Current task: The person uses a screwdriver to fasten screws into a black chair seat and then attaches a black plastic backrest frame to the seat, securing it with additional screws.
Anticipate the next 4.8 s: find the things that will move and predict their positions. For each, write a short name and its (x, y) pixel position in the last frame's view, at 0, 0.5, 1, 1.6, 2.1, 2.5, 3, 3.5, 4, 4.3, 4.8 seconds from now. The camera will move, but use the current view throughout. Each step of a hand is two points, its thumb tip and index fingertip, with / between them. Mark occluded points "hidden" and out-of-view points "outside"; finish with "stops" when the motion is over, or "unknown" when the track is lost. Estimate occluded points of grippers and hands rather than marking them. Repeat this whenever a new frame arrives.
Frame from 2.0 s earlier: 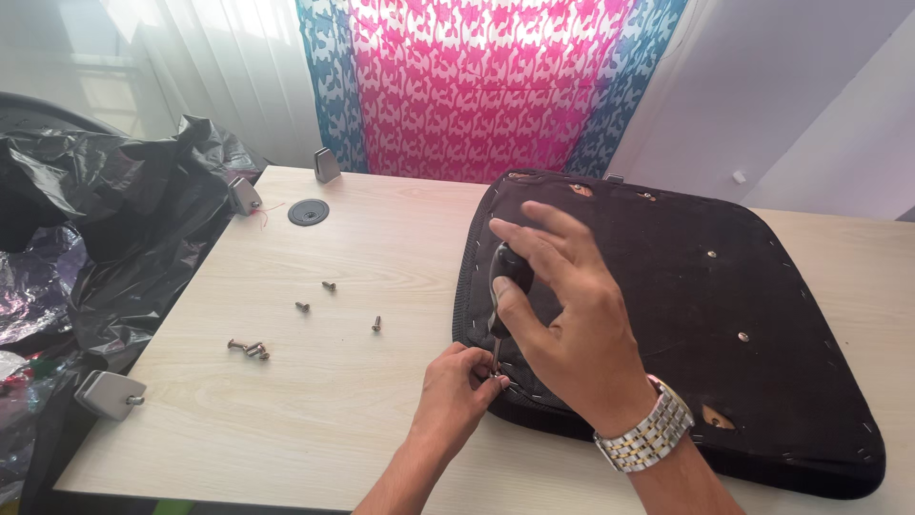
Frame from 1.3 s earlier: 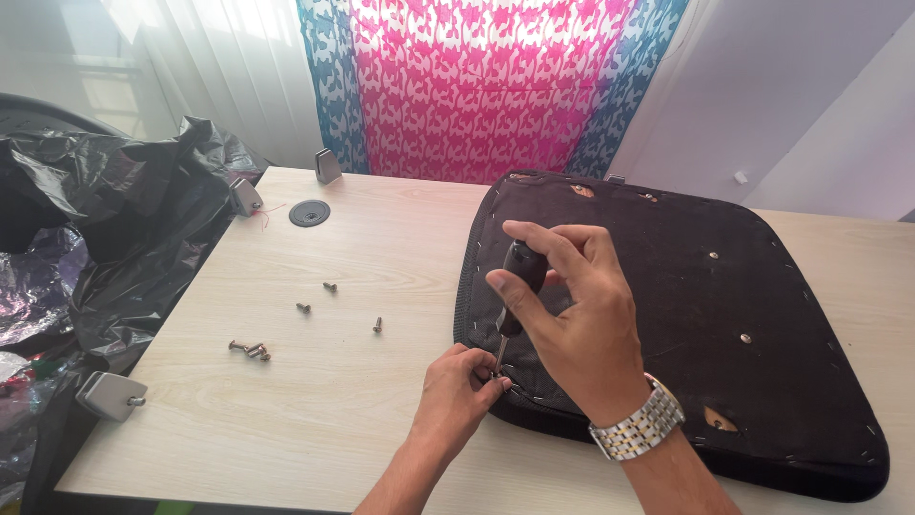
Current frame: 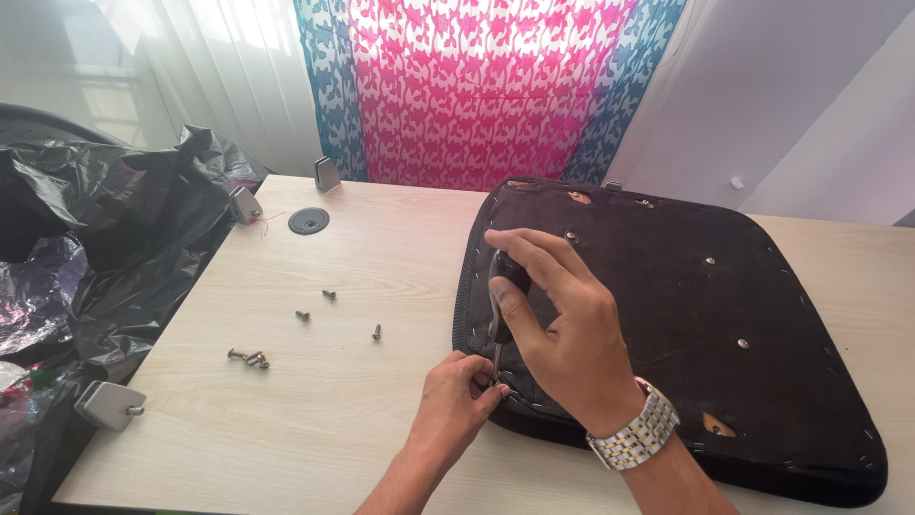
right hand: (494, 283)/(493, 239) (496, 283)/(503, 229) (494, 282)/(510, 229) (508, 285)/(511, 222) (490, 295)/(508, 236) (497, 292)/(519, 230) (495, 302)/(502, 235) (497, 298)/(499, 235) (497, 288)/(502, 239) (500, 281)/(500, 245) (503, 282)/(514, 239)

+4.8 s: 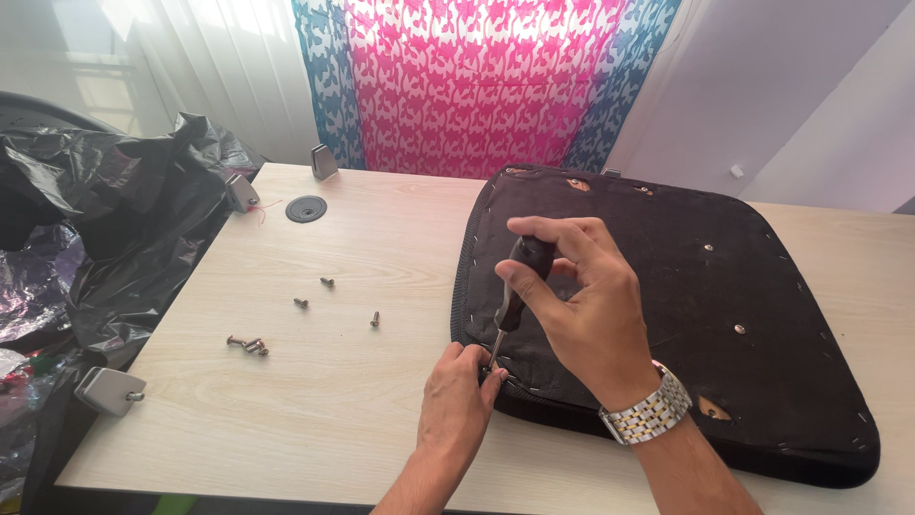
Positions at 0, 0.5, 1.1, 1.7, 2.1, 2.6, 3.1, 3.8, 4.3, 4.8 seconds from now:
right hand: (504, 270)/(515, 227) (511, 270)/(506, 219) (505, 270)/(504, 215) (500, 262)/(500, 227) (496, 267)/(496, 233) (505, 272)/(504, 225) (490, 278)/(496, 233) (502, 274)/(499, 222) (484, 283)/(492, 236) (488, 281)/(492, 236)

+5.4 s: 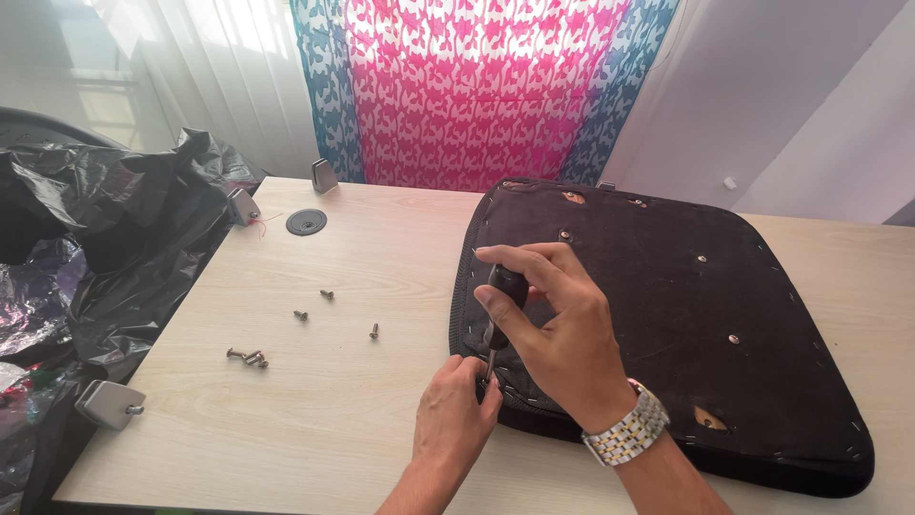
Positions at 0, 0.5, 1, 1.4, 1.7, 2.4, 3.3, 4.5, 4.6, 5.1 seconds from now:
black-handled screwdriver: (500, 315) (505, 308) (502, 307) (510, 309) (510, 305) (511, 305) (518, 308) stops
right hand: (483, 298)/(486, 255) (488, 286)/(490, 238) (485, 287)/(486, 239) (486, 293)/(496, 246) (487, 289)/(495, 235) (491, 286)/(495, 238) (498, 289)/(504, 238) (516, 274)/(525, 232) (520, 276)/(520, 231) (515, 287)/(521, 225)

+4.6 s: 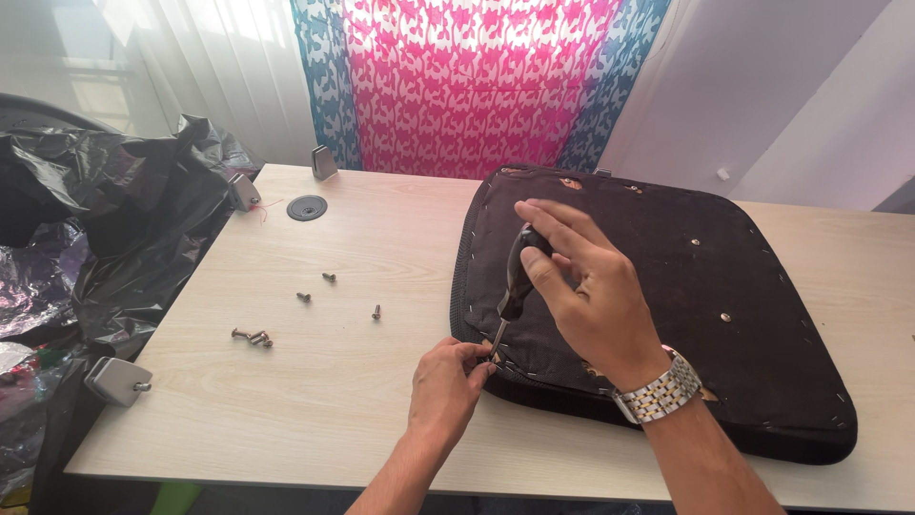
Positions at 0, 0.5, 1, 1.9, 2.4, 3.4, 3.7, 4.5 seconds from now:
black-handled screwdriver: (518, 283) (518, 281) (517, 287) (509, 288) (576, 292) (562, 297) stops
left hand: (492, 368)/(487, 353) (491, 370)/(488, 356) (492, 370)/(488, 355) (492, 370)/(488, 357) (486, 375)/(487, 358) (481, 394)/(489, 365) (475, 393)/(489, 362) (385, 330)/(391, 328)
right hand: (517, 250)/(518, 208) (512, 263)/(518, 203) (497, 275)/(513, 225) (488, 274)/(496, 227) (589, 258)/(617, 258) (554, 343)/(586, 314) (554, 342)/(591, 314) (562, 343)/(583, 313)

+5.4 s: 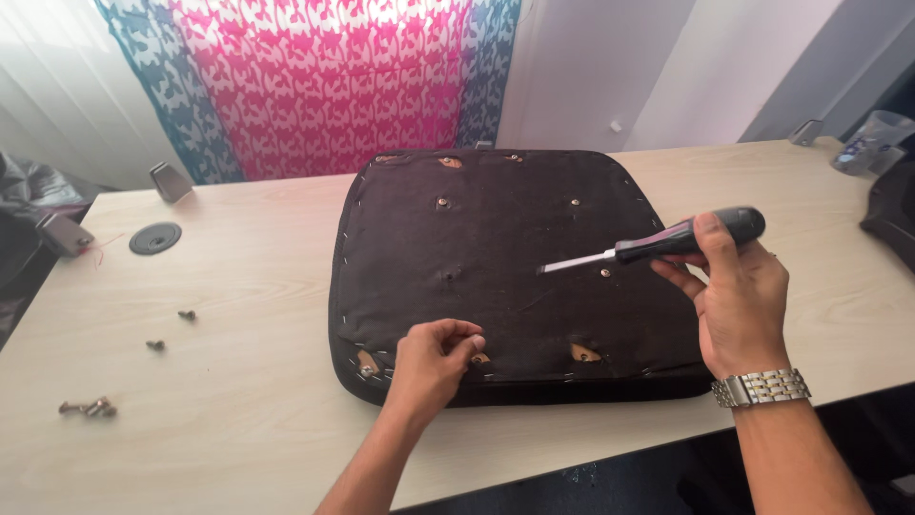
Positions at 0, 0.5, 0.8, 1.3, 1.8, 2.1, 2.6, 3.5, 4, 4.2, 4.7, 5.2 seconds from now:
black-handled screwdriver: (653, 245) (581, 271) (575, 267) (546, 276) (531, 280) (529, 278) (525, 279) (505, 293) (496, 292) (502, 292) (502, 288) (497, 282)
small metal screw: (470, 342) (476, 360) (480, 357) (482, 353) (481, 357) stops
left hand: (477, 336)/(476, 332) (469, 352)/(469, 356) (471, 352)/(471, 356) stops
right hand: (708, 222)/(687, 236) (611, 233)/(598, 241) (602, 230)/(589, 243) (562, 245)/(554, 252) (530, 257)/(534, 257) (525, 263)/(532, 257) (519, 262)/(532, 255) (494, 281)/(496, 213) (488, 270)/(485, 215) (488, 272)/(491, 217) (494, 261)/(494, 213) (496, 260)/(495, 209)

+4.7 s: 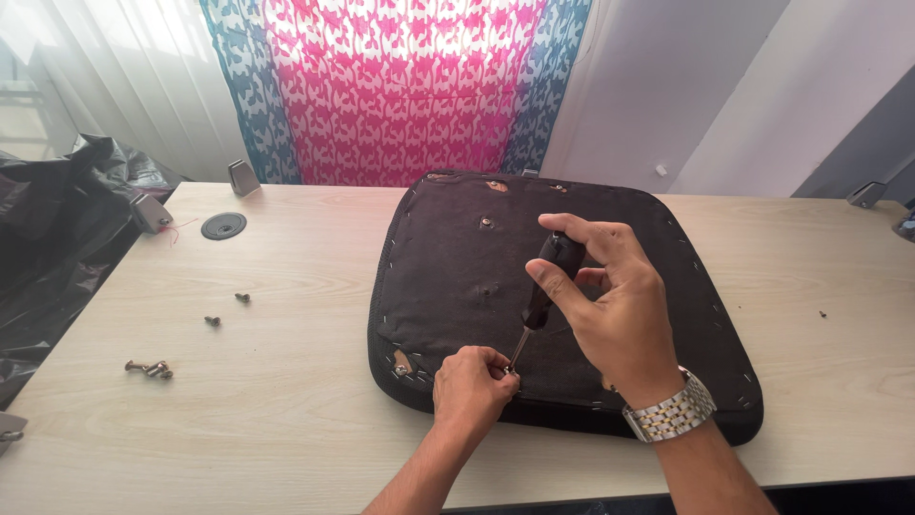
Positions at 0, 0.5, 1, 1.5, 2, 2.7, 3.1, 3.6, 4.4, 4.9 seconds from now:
right hand: (539, 267)/(544, 223) (541, 267)/(545, 220) (534, 271)/(537, 222) (537, 271)/(537, 224) (535, 268)/(535, 221) (534, 275)/(548, 230) (529, 284)/(554, 220) (528, 280)/(551, 220) (536, 275)/(543, 218) (547, 265)/(554, 224)

